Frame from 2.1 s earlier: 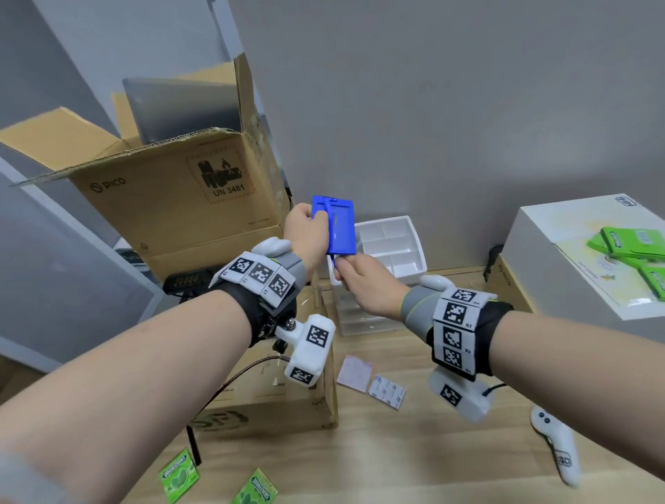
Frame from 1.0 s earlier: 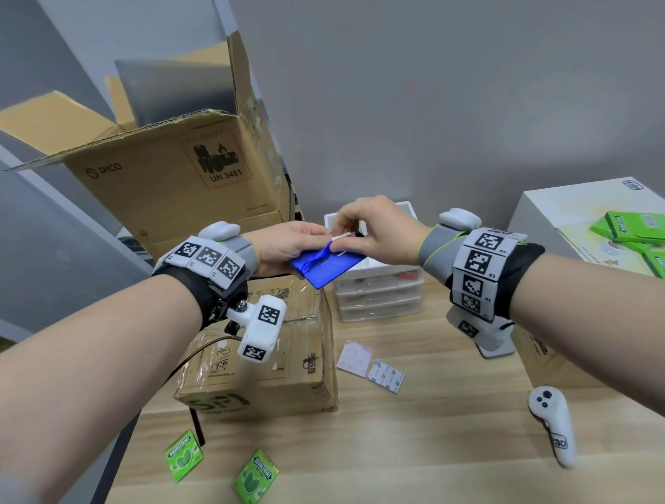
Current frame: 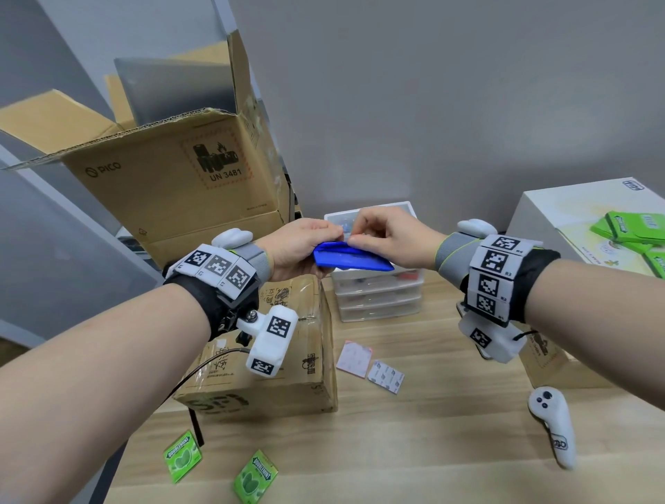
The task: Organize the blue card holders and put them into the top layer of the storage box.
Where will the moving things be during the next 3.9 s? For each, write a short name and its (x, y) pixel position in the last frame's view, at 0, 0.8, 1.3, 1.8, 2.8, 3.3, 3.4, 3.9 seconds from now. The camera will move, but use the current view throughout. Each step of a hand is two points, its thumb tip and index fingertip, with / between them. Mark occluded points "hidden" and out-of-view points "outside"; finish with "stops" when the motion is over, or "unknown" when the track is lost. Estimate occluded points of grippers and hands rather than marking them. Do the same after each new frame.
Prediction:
blue card holder: (351, 258) (341, 266) (340, 261) (339, 268) (340, 278) (341, 279) (339, 277) (341, 272)
left hand: (347, 234)/(343, 247) (339, 260)/(342, 248) (338, 249)/(339, 242) (339, 257)/(334, 252) (346, 266)/(340, 260) (343, 272)/(340, 261) (342, 268)/(340, 259) (343, 260)/(342, 256)
right hand: (348, 240)/(357, 243) (352, 254)/(353, 252) (352, 257)/(354, 253) (348, 261)/(351, 265) (362, 278)/(359, 282) (363, 276)/(352, 272) (362, 273)/(350, 271) (349, 268)/(346, 265)

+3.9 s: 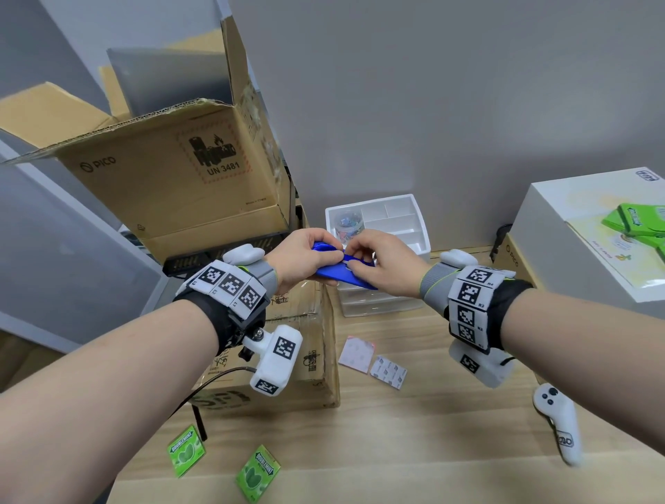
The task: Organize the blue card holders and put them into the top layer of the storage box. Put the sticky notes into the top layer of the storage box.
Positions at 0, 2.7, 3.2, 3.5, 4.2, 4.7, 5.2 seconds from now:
blue card holder: (342, 268) (392, 225) stops
pink sticky note pad: (356, 353) (355, 348) (371, 361) (389, 390) (403, 393) (389, 306) (355, 227)
white printed sticky note pad: (388, 372) (394, 374) (399, 377) (416, 378) (404, 373) (399, 298) (364, 227)
left hand: (344, 256)/(342, 252) (379, 366)/(376, 358) (378, 380)/(372, 369) (382, 387)/(369, 366) (387, 366)/(391, 372) (382, 285)/(387, 286) (343, 234)/(334, 231)
right hand: (350, 264)/(347, 261) (395, 379)/(403, 367) (415, 377)/(409, 366) (418, 365)/(409, 349) (406, 369)/(405, 365) (391, 281)/(389, 284) (363, 212)/(361, 219)

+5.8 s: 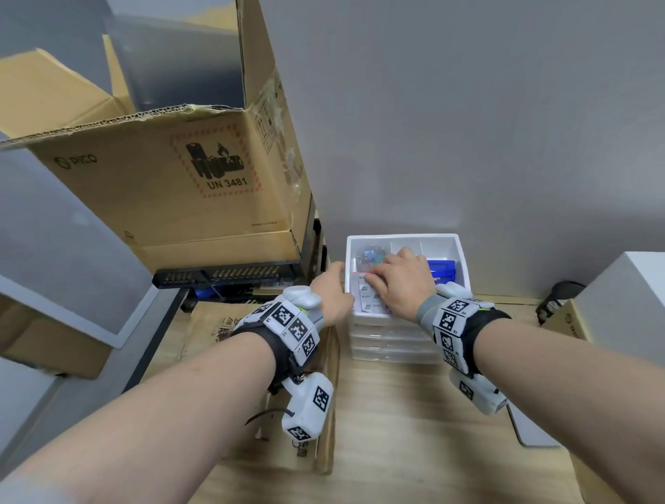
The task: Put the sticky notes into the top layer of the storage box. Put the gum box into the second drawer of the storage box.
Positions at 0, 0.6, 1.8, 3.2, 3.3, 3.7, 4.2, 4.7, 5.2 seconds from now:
green gum box: (153, 490) (153, 490) (153, 490) (170, 502) outside outside outside outside (393, 374)
green gum box: hidden hidden outside outside outside outside outside outside (398, 376)
left hand: (353, 290)/(351, 270) (356, 297)/(357, 278) (82, 471)/(60, 457) outside/(151, 492) outside/(152, 494) outside outside outside/(427, 477) (377, 338)/(375, 311)
right hand: (367, 272)/(372, 278) (378, 300)/(392, 301) (101, 482)/(92, 476) outside outside outside outside/(315, 495) (425, 496)/(428, 488) (388, 370)/(393, 366)

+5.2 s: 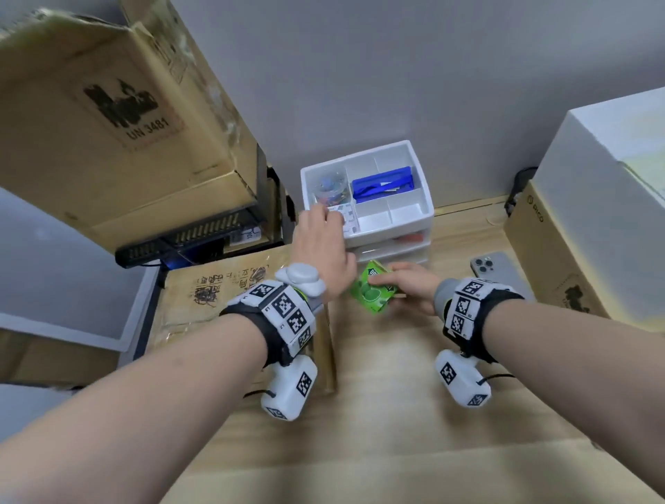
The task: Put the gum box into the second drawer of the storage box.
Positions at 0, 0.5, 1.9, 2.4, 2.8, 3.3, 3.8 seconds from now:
green gum box: (371, 289) (367, 281) (354, 287) stops
green gum box: (374, 287) (369, 279) (355, 284) (359, 285) stops
clear plastic drawer: (395, 258) (395, 258) (386, 287) stops
left hand: (344, 255)/(338, 230) (319, 253)/(311, 228) (318, 238)/(313, 228) stops
right hand: (365, 285)/(371, 283) (365, 276)/(370, 273) (357, 290)/(368, 286) (371, 286)/(372, 284) (360, 288)/(383, 273) (376, 286)/(388, 289) (367, 286)/(380, 284)

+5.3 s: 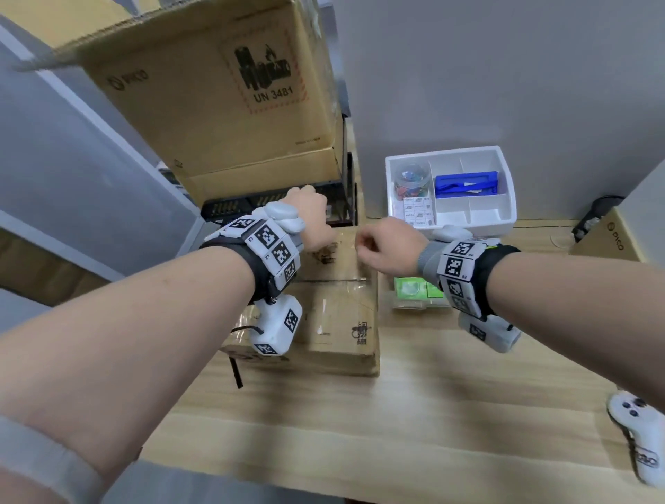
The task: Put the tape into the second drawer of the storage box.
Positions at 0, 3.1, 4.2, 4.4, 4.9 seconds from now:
thin black stick: (236, 372) (144, 306) (408, 200) (408, 195) (410, 193)
roll of clear tape: hidden (188, 305) (455, 346) (450, 342) (444, 332)
left hand: (320, 225)/(319, 217) (146, 324)/(139, 330) (400, 208)/(381, 214) (394, 202)/(384, 210) (391, 203)/(383, 208)
right hand: (362, 250)/(366, 258) (185, 294)/(195, 304) (444, 335)/(446, 325) (440, 328)/(445, 324) (435, 321)/(439, 316)

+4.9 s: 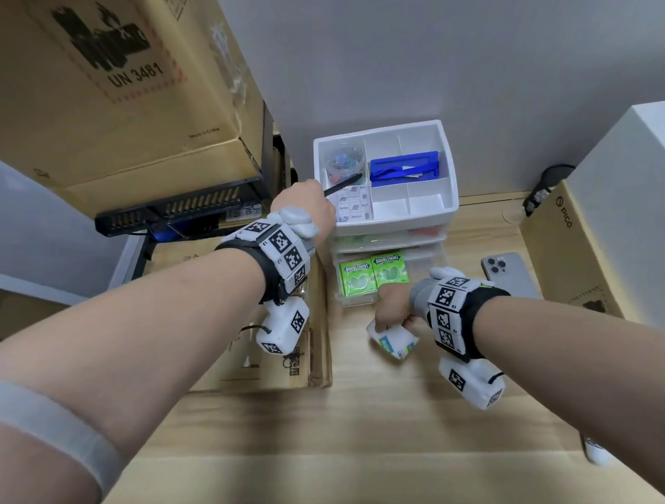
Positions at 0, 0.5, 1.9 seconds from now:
roll of clear tape: (392, 339) (385, 304) (371, 296)
clear plastic drawer: (389, 277) (388, 260) (387, 255)
right hand: (382, 327)/(386, 320) (376, 292)/(385, 291) (381, 283)/(378, 280)

